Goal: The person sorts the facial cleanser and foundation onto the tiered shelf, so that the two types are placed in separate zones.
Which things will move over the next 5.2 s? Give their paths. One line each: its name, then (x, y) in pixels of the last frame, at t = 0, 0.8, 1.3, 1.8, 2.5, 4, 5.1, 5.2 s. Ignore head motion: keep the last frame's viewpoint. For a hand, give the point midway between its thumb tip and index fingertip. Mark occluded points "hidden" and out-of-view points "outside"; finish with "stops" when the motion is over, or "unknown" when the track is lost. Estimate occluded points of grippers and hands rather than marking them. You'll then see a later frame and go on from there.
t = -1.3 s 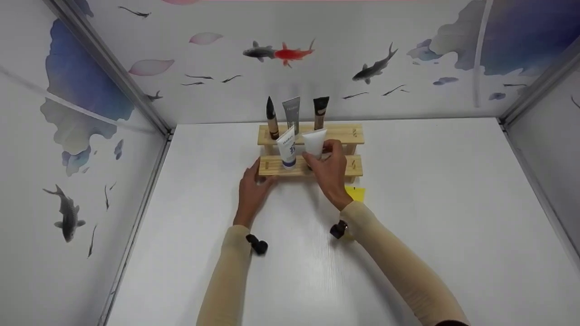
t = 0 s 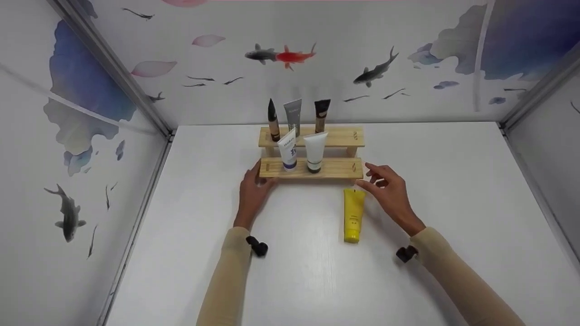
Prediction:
yellow facial cleanser tube: (353, 215) (353, 215) (353, 215) (353, 215) (353, 215) (351, 208) (371, 206) (374, 206)
right hand: (364, 174) (373, 194) (367, 204) (364, 210) (360, 208) (356, 212) (368, 205) (371, 204)

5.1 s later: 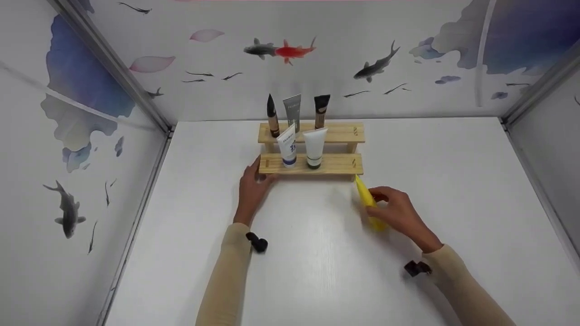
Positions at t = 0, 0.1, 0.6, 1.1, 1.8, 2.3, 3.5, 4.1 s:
yellow facial cleanser tube: (370, 203) (373, 203) (383, 194) (389, 183) (382, 165) (375, 155) (346, 149) (339, 149)
right hand: (368, 201) (371, 200) (384, 190) (390, 184) (384, 167) (378, 159) (350, 151) (344, 151)

